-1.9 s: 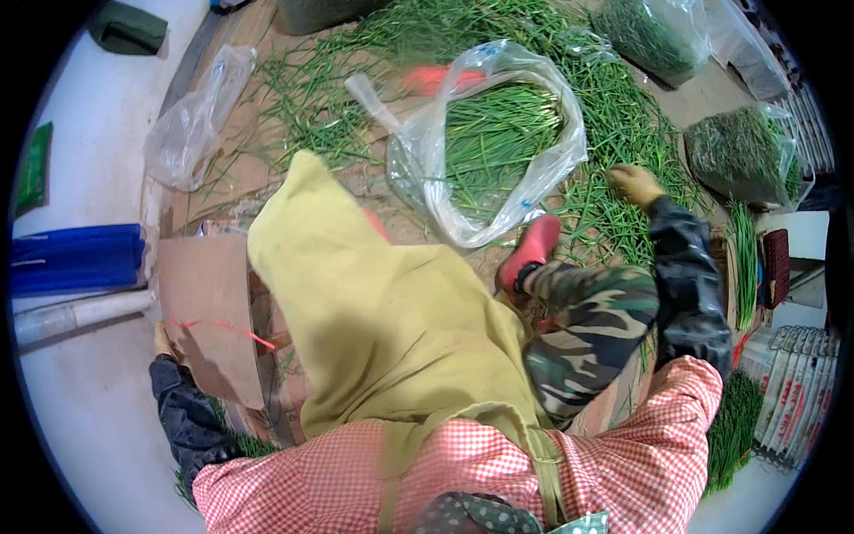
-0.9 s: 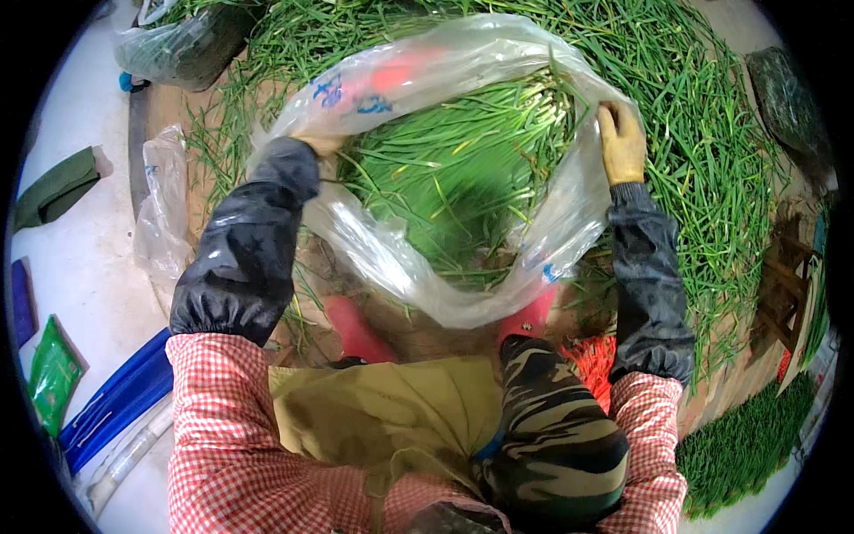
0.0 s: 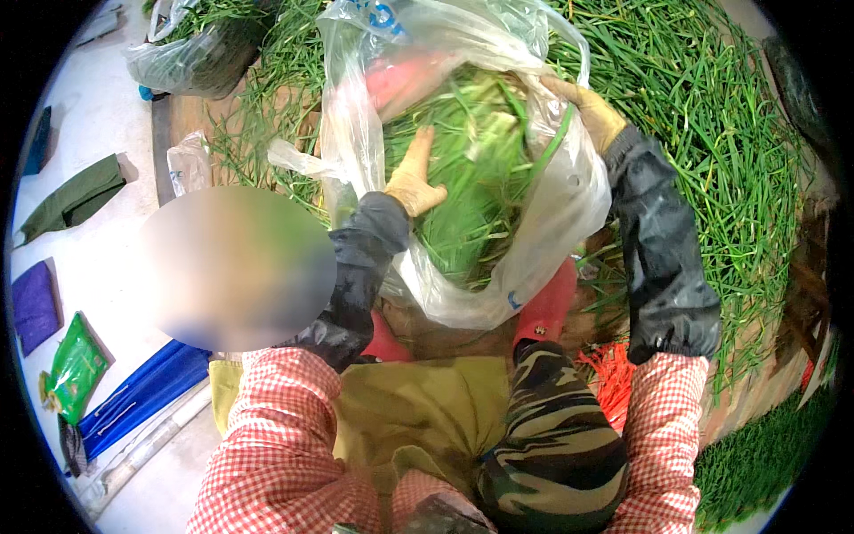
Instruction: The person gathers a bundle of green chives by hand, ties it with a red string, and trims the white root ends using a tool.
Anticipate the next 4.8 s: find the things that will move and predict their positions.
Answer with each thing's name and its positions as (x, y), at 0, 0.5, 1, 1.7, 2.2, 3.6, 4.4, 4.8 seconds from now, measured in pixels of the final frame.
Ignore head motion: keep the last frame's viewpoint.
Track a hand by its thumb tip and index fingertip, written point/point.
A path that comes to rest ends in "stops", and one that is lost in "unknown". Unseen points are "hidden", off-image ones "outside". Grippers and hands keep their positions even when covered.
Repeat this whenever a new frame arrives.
clear plastic bag of chives with blue print: (464, 158) (482, 162) (477, 153) (480, 153) (463, 161) stops
bunch of green chives with white ends: hidden hidden hidden (496, 164) (462, 158) (380, 205) (490, 191) hidden
left hand: (445, 187)/(430, 126) (429, 74)/(422, 57) (468, 193)/(456, 112) (477, 186)/(472, 141) (442, 161)/(429, 131) (377, 206)/(386, 172) (429, 271)/(394, 224) (236, 273)/(254, 215)
right hand: (560, 76)/(553, 76) (618, 107)/(633, 89) (564, 175)/(557, 158) (618, 211)/(616, 199) (601, 219)/(595, 202) (356, 260)/(351, 152) (585, 79)/(607, 65) unknown

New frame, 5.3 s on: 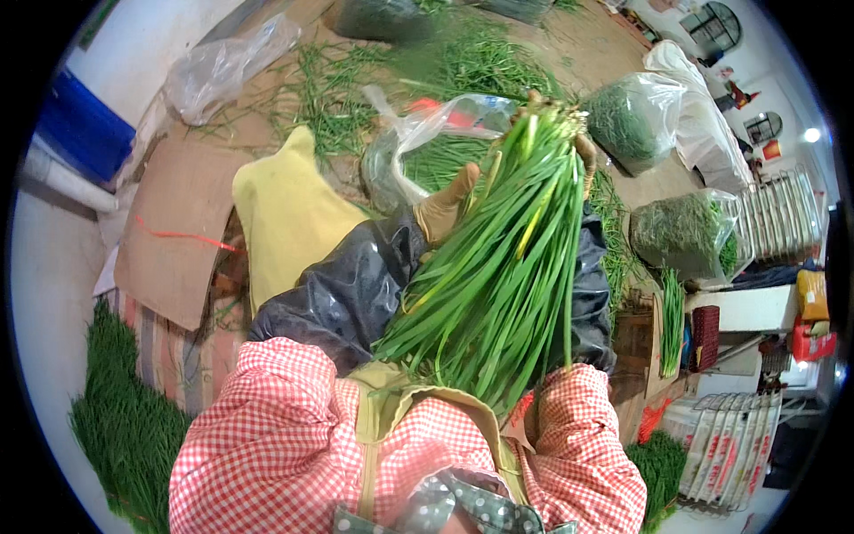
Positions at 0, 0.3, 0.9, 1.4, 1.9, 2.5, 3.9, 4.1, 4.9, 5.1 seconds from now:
bunch of green chives with white ends: (504, 254) (491, 237) (507, 302) (485, 292) (444, 264) (445, 248) (283, 248) (294, 248) (330, 253) (329, 250)
left hand: (470, 158)/(516, 180) (503, 190)/(518, 198) (493, 266)/(504, 284) (512, 284)/(504, 295) (470, 265)/(469, 279) (428, 288)/(426, 287) (192, 275)/(216, 228) (207, 293)/(221, 246) (242, 264)/(275, 229) (239, 260)/(271, 228)
right hand: (584, 132)/(542, 97) (549, 198)/(511, 206) (500, 275)/(493, 295) (491, 304)/(487, 301) (446, 293)/(444, 286) (506, 242)/(479, 223) (427, 220)/(425, 218) (513, 190)/(518, 181) (437, 185)/(436, 180) (571, 180)/(569, 170)

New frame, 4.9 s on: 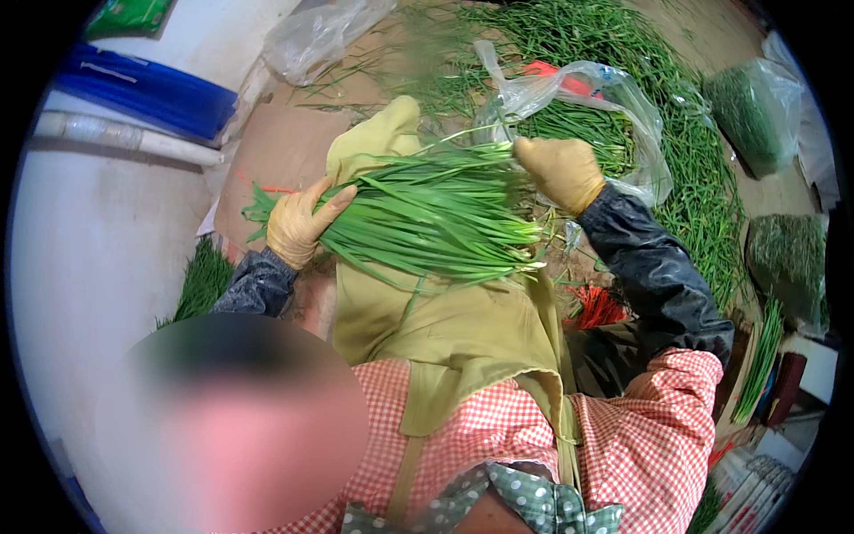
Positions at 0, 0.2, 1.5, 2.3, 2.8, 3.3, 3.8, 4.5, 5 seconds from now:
bunch of green chives with white ends: (414, 214) (415, 211) (407, 195) (376, 162) (416, 158) (528, 132) (408, 176) (398, 197) (408, 197)
left hand: (328, 215)/(357, 186) (327, 210)/(354, 185) (332, 218)/(337, 182) (331, 233)/(308, 195) (322, 184)/(338, 147) (399, 116)/(404, 109) (322, 245)/(329, 245) (328, 263)/(333, 258) (329, 259)/(338, 235)
right hand: (539, 157)/(538, 151) (696, 177)/(695, 164) (464, 55)/(452, 62) (594, 149)/(583, 131) (505, 162)/(502, 170) (632, 170)/(624, 172) (587, 204)/(593, 208) (585, 169)/(578, 168) (538, 147)/(528, 157)

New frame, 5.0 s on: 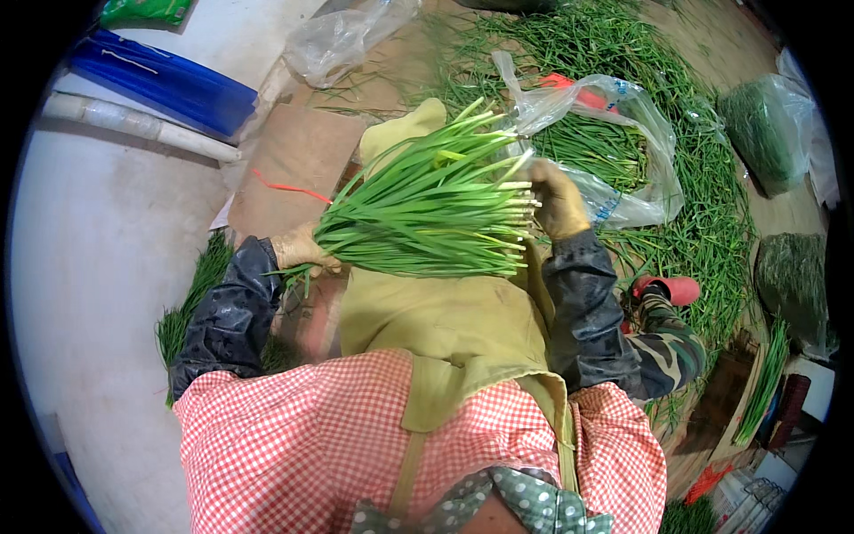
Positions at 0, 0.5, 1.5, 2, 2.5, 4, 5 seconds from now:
bunch of green chives with white ends: (420, 207) (425, 209) (411, 219) (414, 217) (417, 217) (381, 197) (409, 199)
left hand: (339, 265)/(349, 241) (339, 254)/(347, 239) (329, 253)/(346, 231) (334, 258)/(346, 233) (338, 261)/(349, 247) (353, 287)/(351, 295) (348, 281)/(352, 276)
right hand: (552, 162)/(541, 171) (516, 189)/(503, 187) (596, 129)/(588, 129) (595, 121)/(600, 113) (591, 100)/(591, 100) (447, 191)/(453, 171) (534, 124)/(536, 129)

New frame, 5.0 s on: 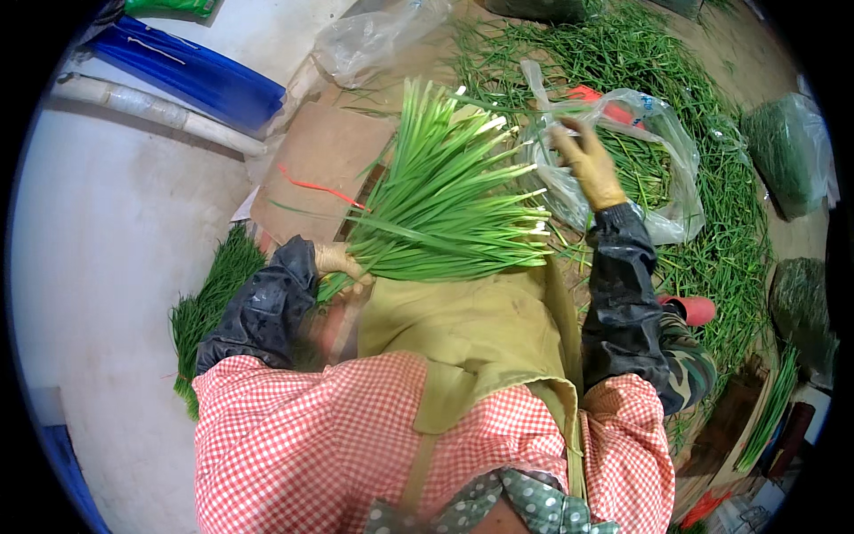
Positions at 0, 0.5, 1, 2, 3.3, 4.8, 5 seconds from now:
bunch of green chives with white ends: (434, 203) (431, 201) (458, 160) (448, 191) (442, 221) (407, 203) (436, 209)
left hand: (368, 281)/(372, 276) (364, 284)/(370, 274) (363, 122)/(363, 120) (368, 261)/(363, 271) (357, 260)/(361, 260) (364, 280)/(357, 288) (351, 251)/(361, 246)
right hand: (561, 136)/(562, 141) (598, 145)/(603, 142) (551, 200)/(542, 199) (666, 212)/(646, 190) (517, 182)/(517, 171) (498, 195)/(499, 188) (540, 204)/(538, 208)

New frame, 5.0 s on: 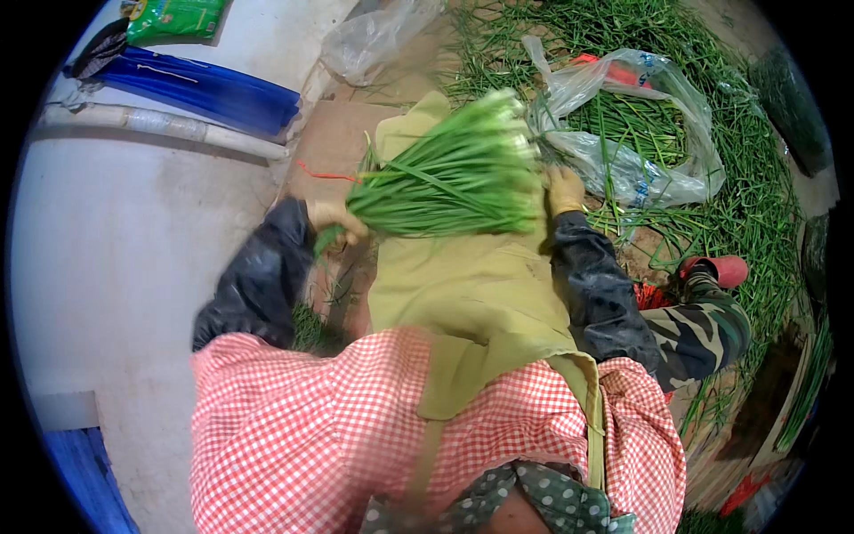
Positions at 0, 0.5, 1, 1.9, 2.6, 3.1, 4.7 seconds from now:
bunch of green chives with white ends: (443, 180) (487, 0) (478, 211) (511, 206) (513, 213) (505, 214) (522, 227)
left hand: (364, 227)/(375, 223) (400, 4)/(391, 3) (383, 295)/(412, 252) (487, 201)/(522, 209) (484, 189)/(515, 204) (479, 182)/(508, 198) (473, 185)/(487, 193)
right hand: (551, 169)/(550, 174) (556, 166)/(541, 168) (572, 126)/(524, 107) (635, 108)/(619, 118) (666, 133)/(675, 148) (580, 174)/(590, 186) (789, 237)/(784, 229)

